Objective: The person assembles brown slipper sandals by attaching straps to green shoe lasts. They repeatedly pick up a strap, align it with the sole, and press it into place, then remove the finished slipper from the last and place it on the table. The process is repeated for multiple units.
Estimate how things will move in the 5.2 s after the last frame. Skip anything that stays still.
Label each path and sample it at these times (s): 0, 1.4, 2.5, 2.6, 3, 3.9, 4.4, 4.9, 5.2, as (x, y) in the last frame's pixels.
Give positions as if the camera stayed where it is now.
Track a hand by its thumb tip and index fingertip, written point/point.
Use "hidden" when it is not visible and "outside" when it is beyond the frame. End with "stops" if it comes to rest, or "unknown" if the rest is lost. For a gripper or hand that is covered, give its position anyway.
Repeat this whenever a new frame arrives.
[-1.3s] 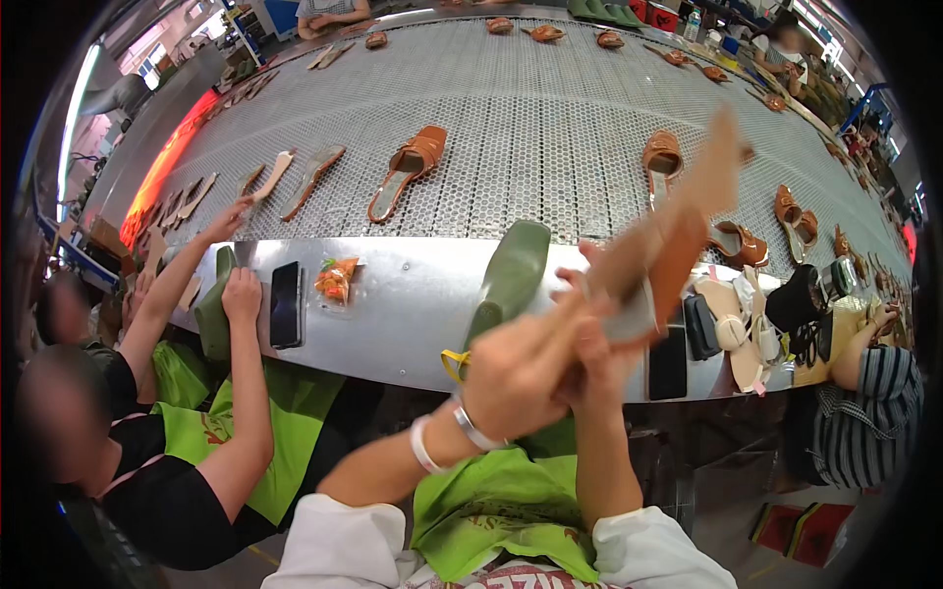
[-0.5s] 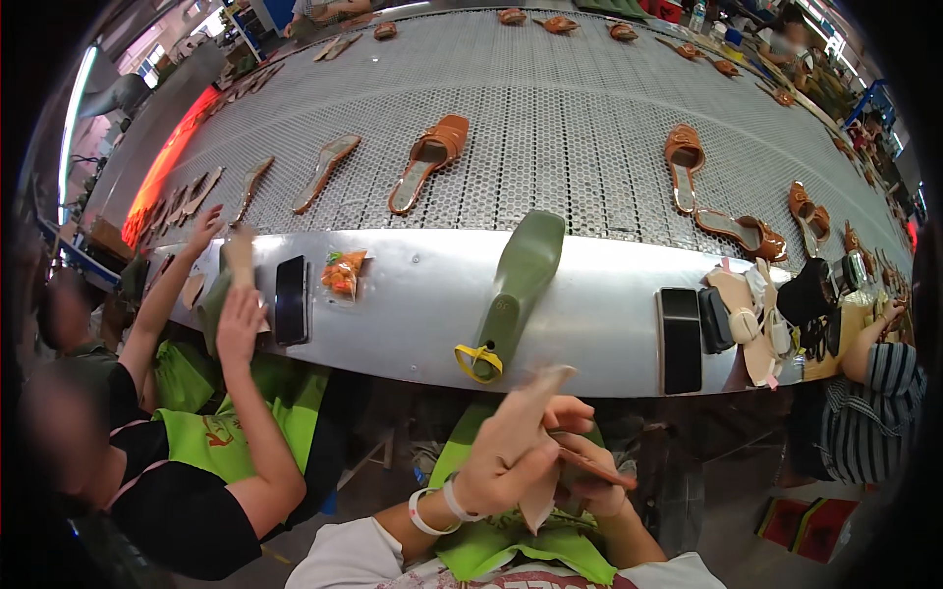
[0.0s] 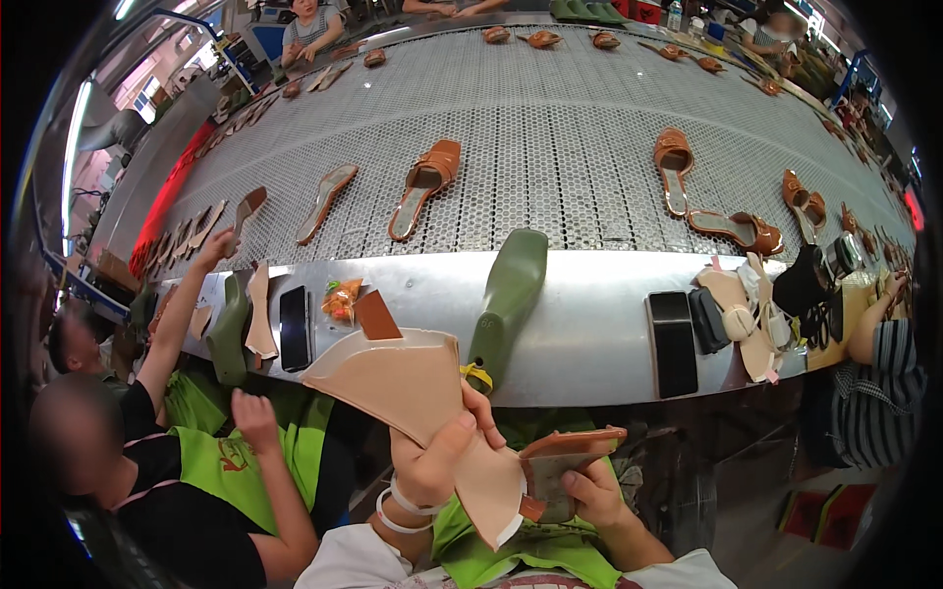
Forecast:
green shoe last: (507, 302) (530, 471) (516, 460) (516, 460) (516, 460) (488, 533) (532, 515) (513, 531) (521, 525)
brown buckled sandal strap: (420, 405) (478, 450) (517, 483) (517, 482) (523, 471) (511, 527) (531, 495) (501, 510) (521, 508)
brown-edged grey sandal sole: (563, 464) (535, 410) (518, 401) (518, 401) (518, 401) (493, 478) (551, 456) (529, 474) (535, 470)
left hand: (466, 421)/(472, 397) (503, 463)/(492, 453) (469, 469)/(461, 466) (470, 467)/(462, 465) (474, 438)/(481, 443) (466, 456)/(478, 477) (514, 467)/(508, 471) (514, 486)/(501, 495) (517, 501)/(515, 479)
right hand: (563, 478)/(540, 451) (541, 476)/(508, 472) (566, 457)/(565, 454) (566, 455)/(565, 451) (561, 440)/(554, 438) (502, 491)/(510, 493) (571, 466)/(567, 456) (536, 476)/(550, 466) (547, 472)/(536, 448)

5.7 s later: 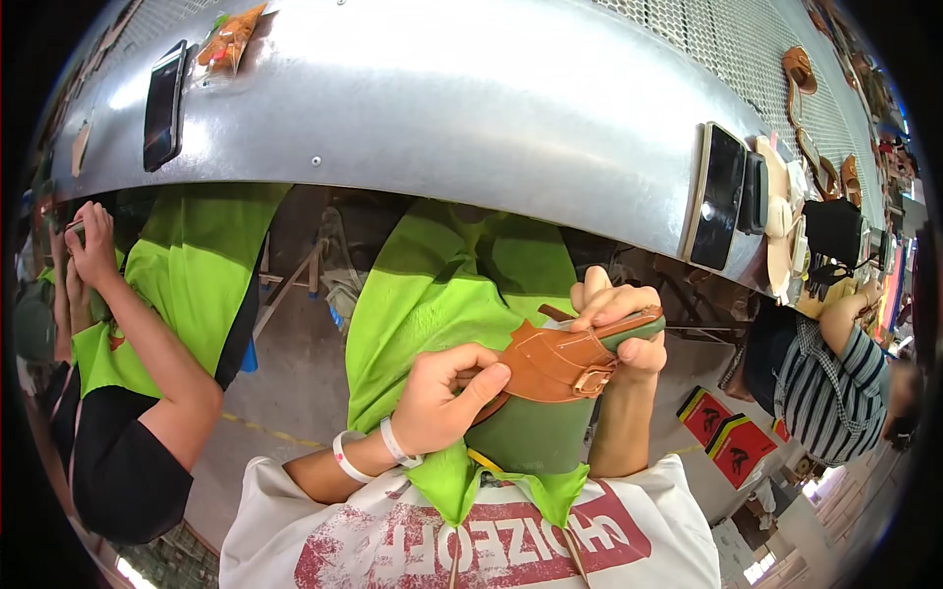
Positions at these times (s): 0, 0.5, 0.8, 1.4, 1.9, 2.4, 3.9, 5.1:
green shoe last: (542, 417) (548, 426) (534, 392) (442, 405) (466, 363) (505, 357) (521, 360) (541, 318)
brown buckled sandal strap: (557, 367) (571, 383) (507, 361) (409, 359) (443, 351) (487, 346) (506, 345) (537, 316)
brown-edged grey sandal sole: (582, 333) (585, 354) (561, 295) (425, 315) (479, 343) (504, 341) (517, 346) (575, 284)
left hand: (499, 381)/(501, 379) (538, 372)/(528, 379) (529, 423)/(524, 338) (423, 431)/(467, 334) (407, 350)/(458, 280) (469, 315)/(499, 281) (519, 403)/(495, 281) (557, 380)/(548, 304)
right hand: (628, 363)/(600, 324) (648, 379)/(636, 344) (549, 333)/(560, 274) (497, 364)/(505, 364) (494, 403)/(513, 339) (559, 348)/(549, 284) (556, 389)/(564, 293) (595, 351)/(606, 255)

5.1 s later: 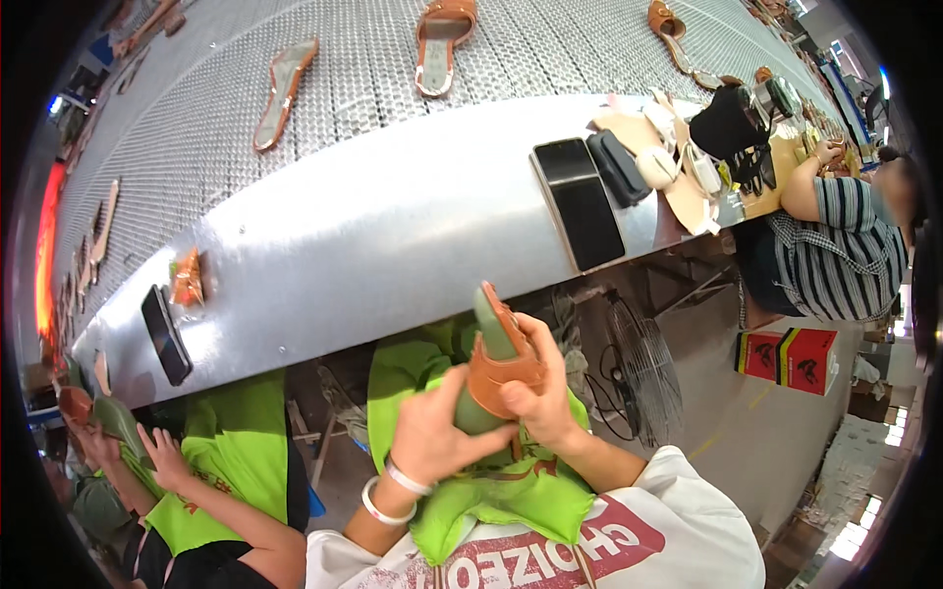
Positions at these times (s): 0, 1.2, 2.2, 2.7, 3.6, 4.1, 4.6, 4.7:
green shoe last: (483, 386) (335, 244) (336, 260) stops
brown buckled sandal strap: (504, 380) (617, 43) stops
brown-edged grey sandal sole: (513, 342) (576, 37) stops
left hand: (514, 428)/(478, 374) (347, 273)/(312, 240) (308, 131)/(308, 130) (324, 121)/(320, 149) (298, 130)/(298, 151) (298, 132)/(289, 110) (281, 136)/(276, 129) (278, 138)/(274, 132)
right hand: (502, 399)/(508, 312) (358, 83)/(360, 107) (345, 86)/(351, 110) (365, 87)/(367, 99) (365, 102)/(359, 101) (331, 106)/(318, 102) (302, 126)/(293, 122) (299, 128)/(291, 125)

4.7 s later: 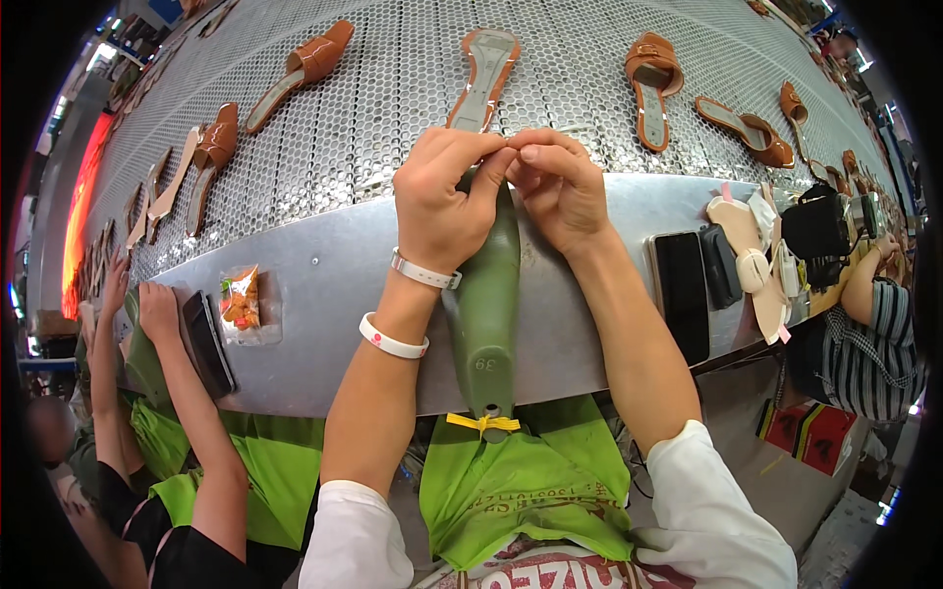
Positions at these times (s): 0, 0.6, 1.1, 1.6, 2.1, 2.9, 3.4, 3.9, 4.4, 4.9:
left hand: (506, 153)/(504, 144) (471, 147)/(467, 156) (467, 152)/(462, 160) (460, 156)/(462, 144) (448, 159)/(451, 148) (411, 171)/(408, 164) (402, 174)/(401, 166) (400, 177)/(400, 175) (389, 179)/(388, 179) (377, 185)/(375, 188)
right hand: (529, 150)/(515, 141) (520, 154)/(505, 148) (502, 148)/(488, 142) (483, 147)/(474, 142) (473, 147)/(465, 144) (430, 151)/(422, 153) (420, 151)/(416, 156) (408, 154)/(410, 156) (401, 160)/(402, 162) (426, 185)/(414, 153)

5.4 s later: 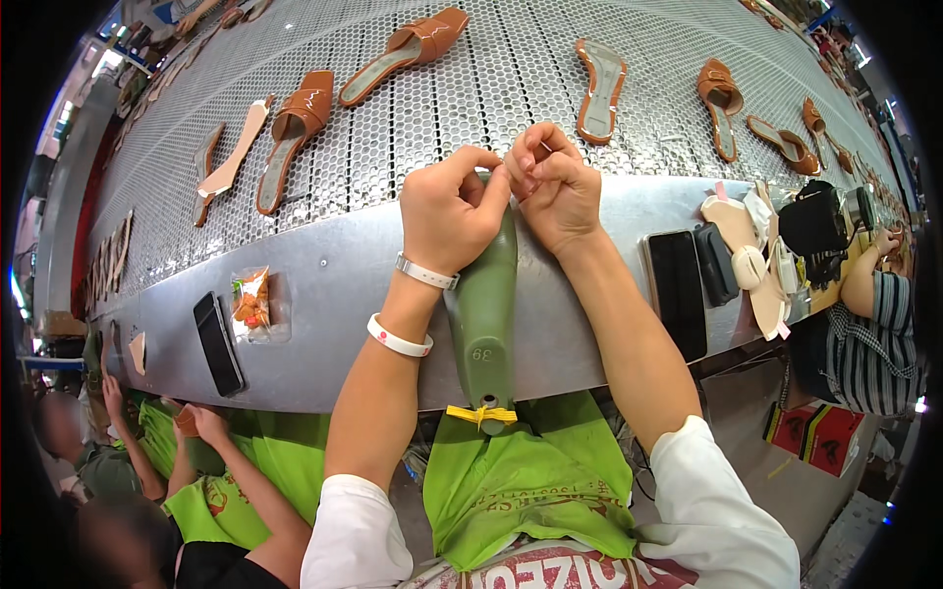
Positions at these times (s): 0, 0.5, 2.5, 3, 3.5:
brown-edged grey sandal sole: (600, 91) (600, 91) (600, 91) (614, 63) (582, 75)
left hand: (501, 171)/(496, 172) (493, 168)/(484, 171) (356, 138)/(355, 144) (248, 182)/(243, 160) (262, 250)/(252, 213)
right hand: (539, 172)/(535, 144) (515, 168)/(513, 142) (483, 143)/(477, 125) (568, 101)/(597, 64) (609, 122)/(620, 101)

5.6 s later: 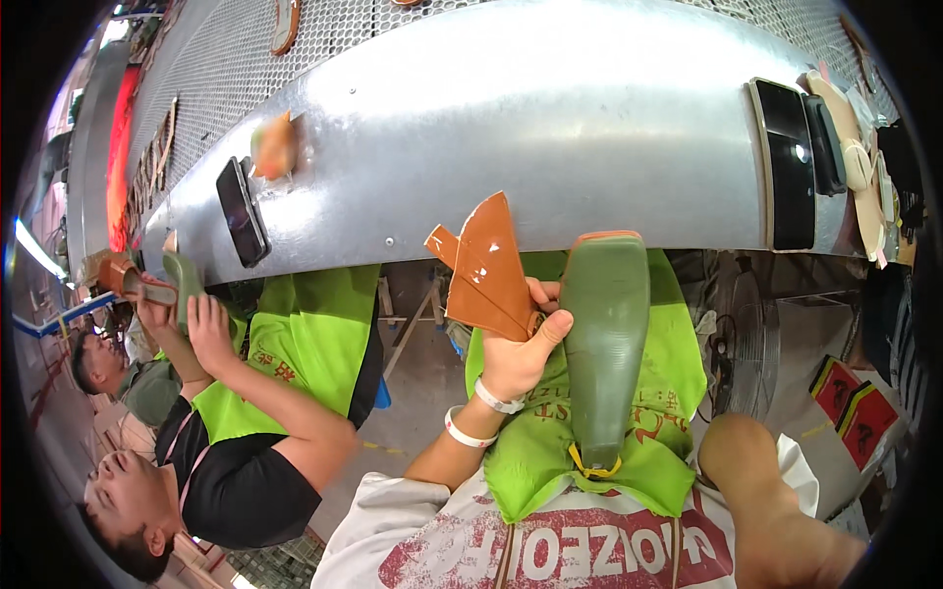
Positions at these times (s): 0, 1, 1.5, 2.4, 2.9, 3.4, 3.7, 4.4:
green shoe last: (603, 346) (604, 345) (603, 346) (608, 352) (608, 352) (608, 352) (602, 391) (577, 457)
brown buckled sandal strap: (486, 277) (486, 275) (486, 276) (609, 383) (613, 333) (609, 326) (609, 360) (592, 429)
brown-edged grey sandal sole: (607, 236) (604, 237) (604, 238) (602, 239) (602, 239) (602, 239) (580, 283) (561, 380)
left hand: (568, 316)/(543, 295) (568, 315)/(543, 296) (566, 316)/(543, 296) (559, 382)/(567, 340) (536, 296)/(541, 293) (535, 286)/(547, 292) (518, 297)/(536, 303) (525, 322)/(546, 346)

